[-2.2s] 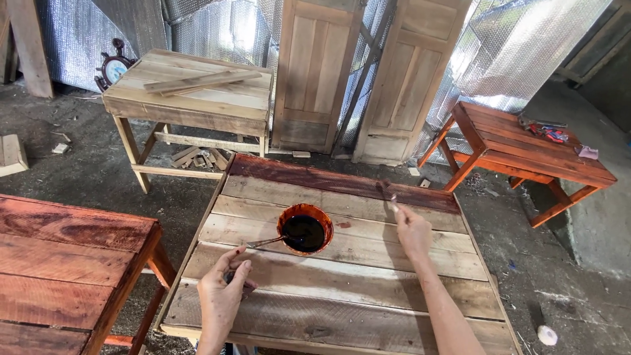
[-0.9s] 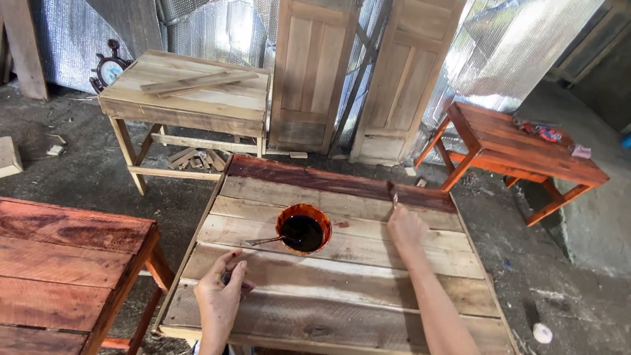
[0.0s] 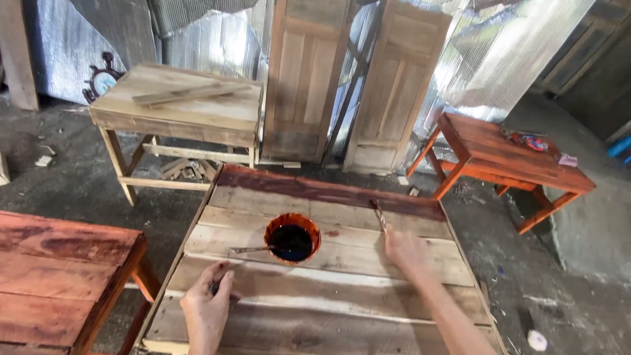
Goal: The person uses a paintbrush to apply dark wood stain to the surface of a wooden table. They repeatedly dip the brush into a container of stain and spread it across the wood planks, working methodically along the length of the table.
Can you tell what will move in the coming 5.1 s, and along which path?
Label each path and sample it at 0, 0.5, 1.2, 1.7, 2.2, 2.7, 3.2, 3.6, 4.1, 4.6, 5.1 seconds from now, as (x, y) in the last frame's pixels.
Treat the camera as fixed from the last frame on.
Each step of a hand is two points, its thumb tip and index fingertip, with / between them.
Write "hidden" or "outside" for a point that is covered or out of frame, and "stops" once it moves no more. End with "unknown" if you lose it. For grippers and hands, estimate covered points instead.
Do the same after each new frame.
stain-covered toothbrush: (381, 218) (385, 219) (411, 211) (333, 202) (353, 202) (368, 201) (362, 209) (393, 223) (377, 235) (356, 243) (316, 255)
left hand: (228, 273)/(228, 264) (228, 274)/(226, 264) (230, 275)/(224, 263) (229, 276)/(223, 263) (230, 279)/(222, 263) (227, 275)/(224, 264) (228, 276)/(223, 264) (230, 273)/(224, 259) (249, 242)/(254, 237) (241, 244)/(249, 248) (247, 245)/(250, 243)
right hand: (387, 232)/(390, 232) (388, 229)/(391, 233) (413, 226)/(410, 231) (344, 216)/(339, 213) (355, 211)/(362, 227) (373, 212)/(375, 225) (366, 219)/(372, 232) (398, 239)/(400, 241) (387, 256)/(381, 246) (368, 270)/(363, 257) (331, 275)/(327, 260)

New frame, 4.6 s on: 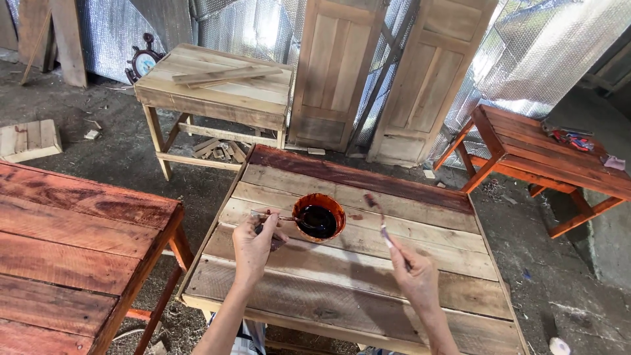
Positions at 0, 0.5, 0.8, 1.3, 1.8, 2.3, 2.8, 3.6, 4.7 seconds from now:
stain-covered toothbrush: (384, 227) (344, 234) (342, 240) (351, 234) (359, 203) (355, 202) (357, 206) (356, 211) (348, 232)
metal spoon: (280, 218) (286, 216) (287, 216) (284, 218) (293, 221) (290, 219) (290, 219) (283, 216) (283, 215)
right hand: (393, 253)/(389, 241) (356, 255)/(354, 240) (356, 258)/(347, 245) (367, 256)/(358, 247) (384, 204)/(383, 209) (375, 203)/(375, 206) (379, 206)/(379, 209) (382, 226)/(374, 220) (363, 250)/(357, 237)

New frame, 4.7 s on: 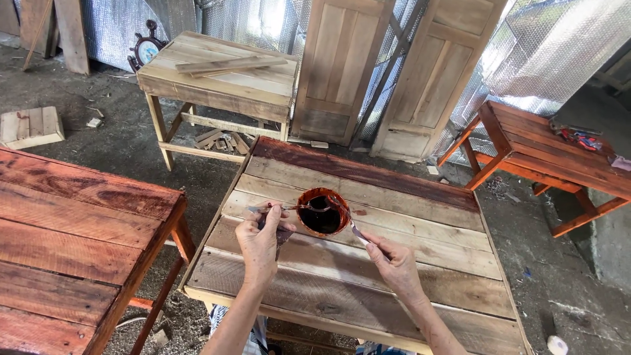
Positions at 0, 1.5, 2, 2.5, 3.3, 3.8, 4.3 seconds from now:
stain-covered toothbrush: (353, 227) (354, 173) (406, 184) (354, 187) (357, 191) (387, 182) (376, 185)
left hand: (278, 207)/(277, 206) (272, 237)/(260, 213) stops
right hand: (368, 246)/(362, 232) (362, 184)/(357, 181) (412, 195)/(407, 192) (363, 198)/(356, 190) (362, 203)/(356, 198) (389, 186)/(391, 201) (376, 187)/(378, 216)

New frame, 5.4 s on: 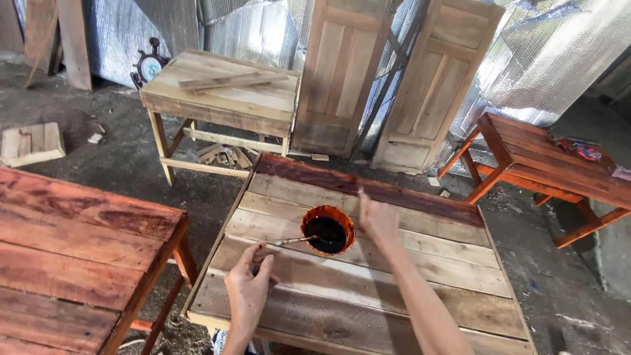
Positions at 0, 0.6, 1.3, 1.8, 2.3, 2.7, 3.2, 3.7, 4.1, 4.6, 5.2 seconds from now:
stain-covered toothbrush: (361, 192) (369, 206) (459, 231) (395, 212) (383, 201) (340, 202) (348, 191) (336, 188) (340, 183) (329, 183) (318, 181)
right hand: (362, 199)/(362, 201) (377, 218)/(371, 216) (463, 240)/(464, 257) (402, 225)/(401, 234) (388, 212)/(385, 213) (355, 213)/(341, 206) (353, 198)/(353, 209) (345, 198)/(340, 195) (351, 193)/(342, 186) (338, 192)/(332, 185) (329, 191)/(322, 183)

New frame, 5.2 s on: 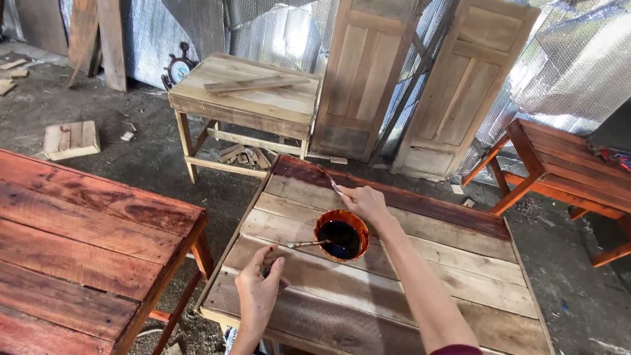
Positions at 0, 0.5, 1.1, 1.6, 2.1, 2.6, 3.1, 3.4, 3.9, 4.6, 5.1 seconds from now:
stain-covered toothbrush: (333, 184) (356, 191) (407, 214) (454, 230) (463, 247) (520, 257) (446, 232) (470, 223) (473, 236) (506, 251) (458, 236)
right hand: (344, 195)/(338, 187) (366, 202)/(357, 194) (412, 225)/(405, 216) (465, 252)/(457, 245) (461, 249)/(465, 274) (525, 269)/(524, 287) (449, 241)/(441, 245) (471, 230)/(469, 243) (477, 246)/(470, 239) (507, 263)/(507, 266) (460, 241)/(459, 272)

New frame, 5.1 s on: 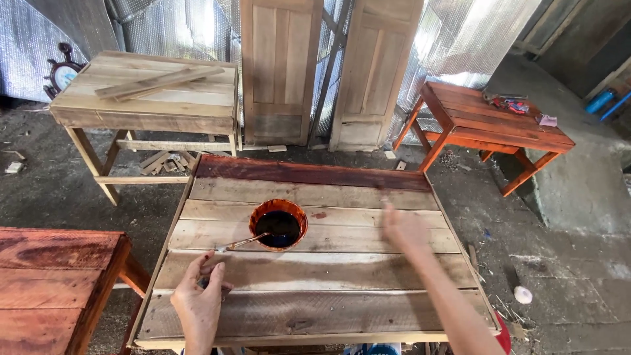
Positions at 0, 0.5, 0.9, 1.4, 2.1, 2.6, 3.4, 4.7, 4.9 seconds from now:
stain-covered toothbrush: (385, 200) (377, 202) (332, 181) (288, 172) (295, 182) (364, 195) (365, 238) (379, 236) (380, 234)
left hand: (220, 264)/(213, 251) (222, 266)/(213, 253) (221, 270)/(212, 253) (217, 267)/(208, 254) (219, 265)/(209, 252) (217, 266)/(212, 254) (223, 270)/(215, 253) (233, 290)/(215, 273) (249, 303)/(227, 287)
right hand: (387, 205)/(392, 232) (376, 199)/(380, 223) (337, 187)/(333, 185) (301, 180)/(293, 175) (302, 187)/(310, 203) (369, 203)/(366, 200) (373, 249)/(364, 241) (387, 257)/(383, 244) (390, 254)/(384, 241)

